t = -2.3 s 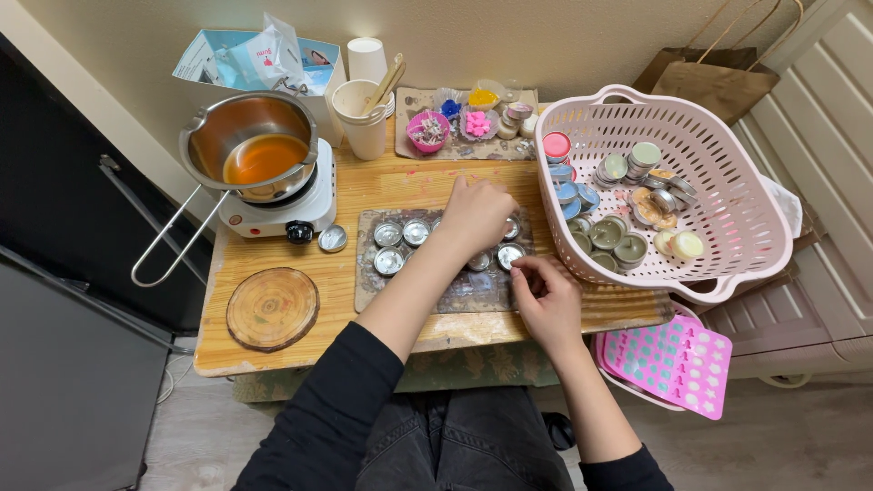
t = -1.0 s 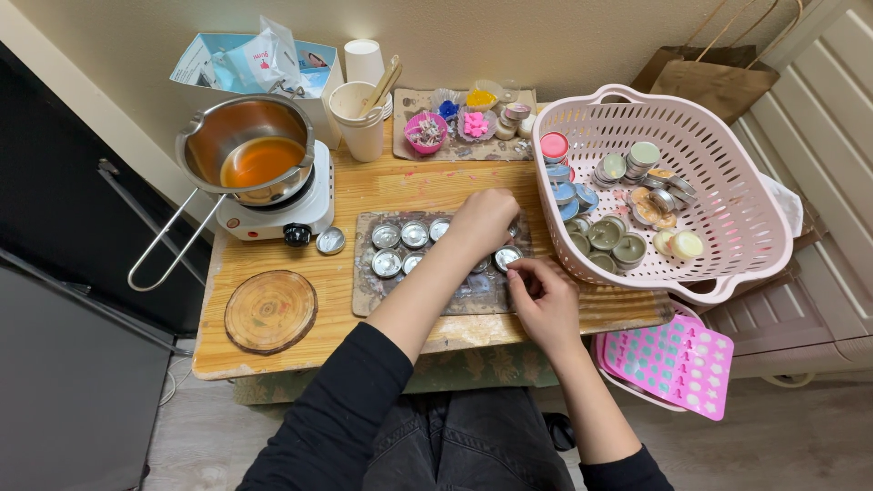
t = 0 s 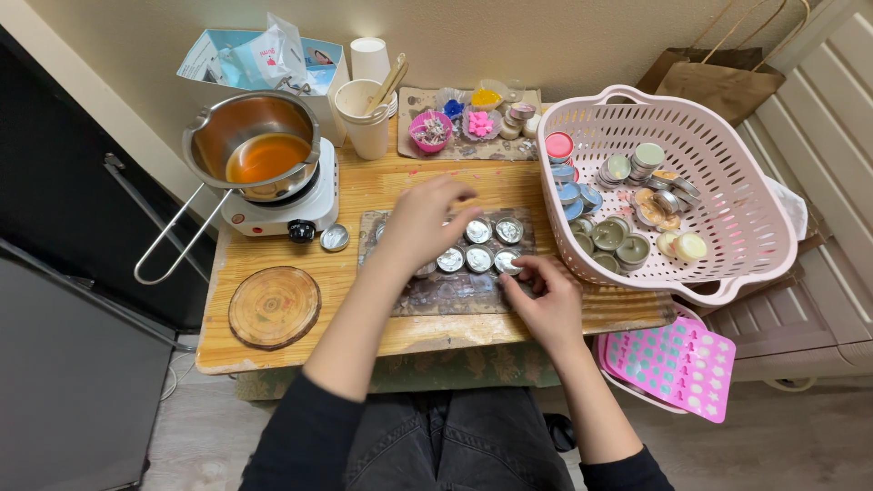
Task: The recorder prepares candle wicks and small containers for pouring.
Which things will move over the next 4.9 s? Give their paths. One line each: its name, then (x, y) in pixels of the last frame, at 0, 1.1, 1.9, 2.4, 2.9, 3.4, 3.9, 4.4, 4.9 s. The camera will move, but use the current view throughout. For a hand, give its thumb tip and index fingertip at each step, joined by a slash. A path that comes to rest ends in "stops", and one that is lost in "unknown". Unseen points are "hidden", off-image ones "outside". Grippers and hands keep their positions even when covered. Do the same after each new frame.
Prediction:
small silver tealight tin: (334, 237) (359, 254) (444, 263) stops
left hand: (479, 216)/(471, 198) (367, 274)/(363, 270) (397, 288)/(390, 273) (306, 227)/(291, 249) (315, 237)/(287, 232) (318, 234)/(283, 227) (316, 228)/(284, 233) stops
right hand: (504, 278)/(516, 263) (501, 274)/(511, 261) (498, 275)/(507, 263) (336, 311)/(335, 305) (316, 246)/(313, 243) (320, 246)/(319, 238) (326, 237)/(322, 247) (362, 302)/(365, 303) (469, 312)/(470, 292)

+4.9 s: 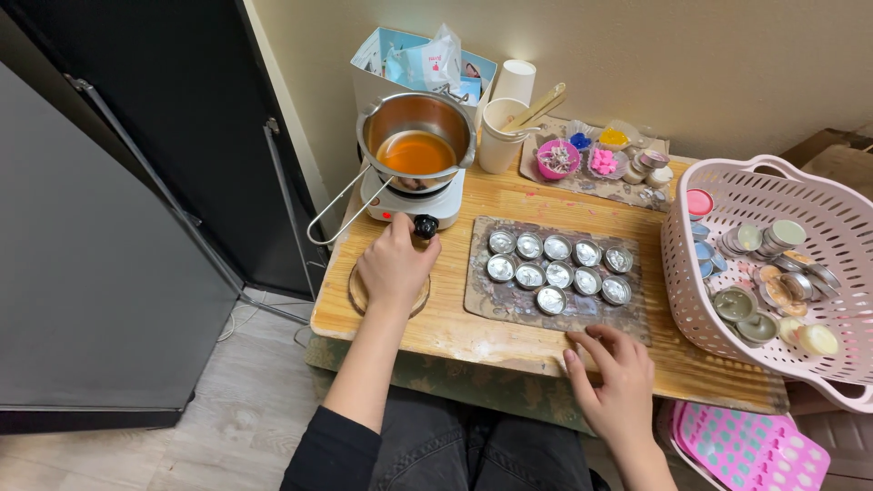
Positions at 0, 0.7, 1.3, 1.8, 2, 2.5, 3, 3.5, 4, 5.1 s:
stack of white paper cups: (516, 80) (516, 80) (516, 80) (516, 80) (516, 80) (515, 64) (547, 27) (584, 29) (561, 64) (578, 2)
white paper cup: hidden hidden hidden hidden hidden hidden hidden hidden (606, 35) outside
left hand: (435, 236)/(410, 232) (436, 237)/(409, 232) (466, 237)/(449, 235) (564, 156)/(554, 115) (559, 120)/(541, 75) (529, 68)/(506, 36) (536, 61)/(494, 28) (567, 48)/(536, 36) (572, 57)/(544, 57) (611, 22)/outside
right hand: (570, 356)/(574, 336) (566, 342)/(573, 314) (578, 327)/(590, 292) (561, 77)/(565, 62) (527, 78)/(530, 59) (532, 78)/(528, 73) (584, 8)/(586, 3) outside outside/(613, 8) outside

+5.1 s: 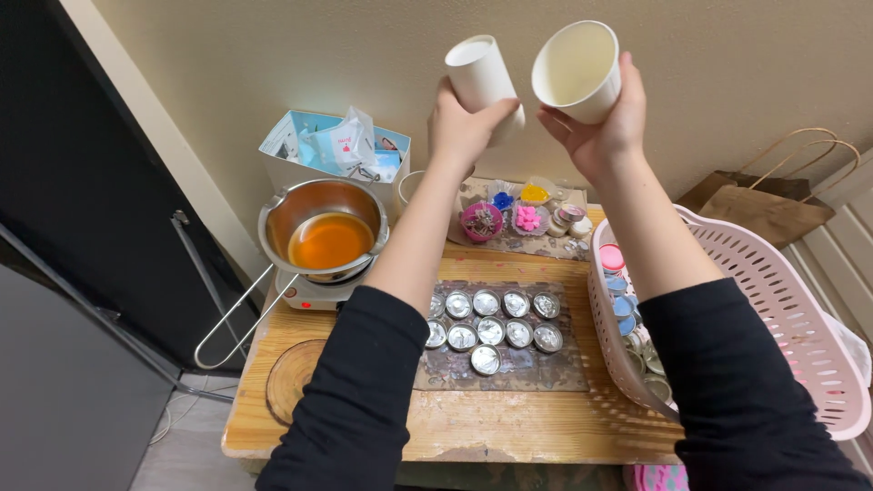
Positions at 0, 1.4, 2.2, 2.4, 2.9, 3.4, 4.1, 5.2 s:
stack of white paper cups: (483, 85) (436, 264) (360, 356) (354, 365) (363, 369) (363, 378) (442, 430) (402, 471)
white paper cup: (578, 75) (542, 359) (465, 371) (455, 370) (491, 391) (451, 388) (451, 398) (451, 398)
left hand: (514, 105)/(470, 80) (459, 283)/(431, 247) (350, 369)/(355, 337) (339, 379)/(351, 345) (351, 384)/(356, 350) (344, 400)/(348, 360) (440, 459)/(406, 392) (401, 490)/(408, 415)
right hand: (628, 55)/(570, 59) (576, 383)/(537, 353) (455, 414)/(476, 364) (451, 413)/(465, 360) (479, 434)/(495, 376) (442, 436)/(468, 362) outside/(515, 481) (564, 362)/(546, 364)

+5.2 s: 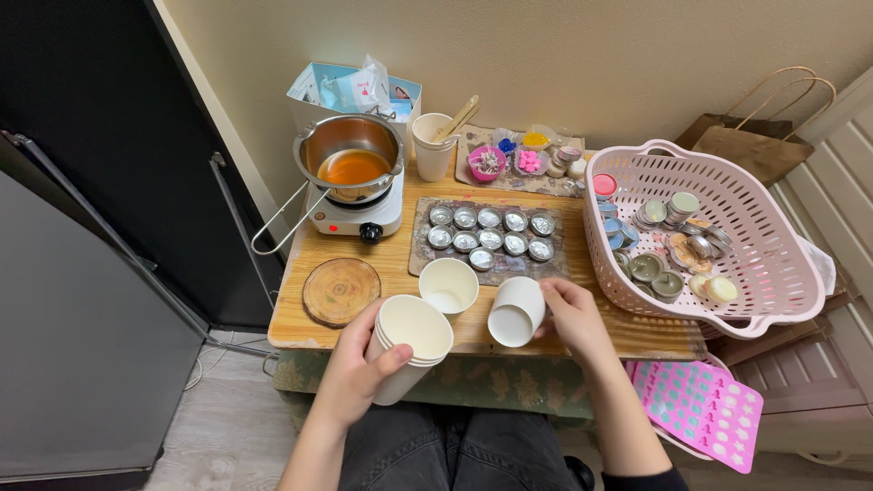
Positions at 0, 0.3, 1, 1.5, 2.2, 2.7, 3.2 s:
stack of white paper cups: (408, 346) (406, 346) (436, 341) (624, 314) (613, 107) (605, 153) (604, 139)
white paper cup: (517, 311) (512, 286) (507, 293) stops
left hand: (407, 349)/(411, 308) (405, 351)/(409, 310) (436, 373)/(431, 295) (533, 419)/(507, 306) (418, 362)/(408, 309) (373, 364)/(362, 322) (399, 350)/(390, 306)
right hand: (546, 283)/(532, 288) (545, 281)/(542, 276) (526, 337)/(534, 304) (621, 355)/(651, 273) (641, 128)/(620, 80) (619, 149)/(596, 136) (623, 152)/(612, 91)

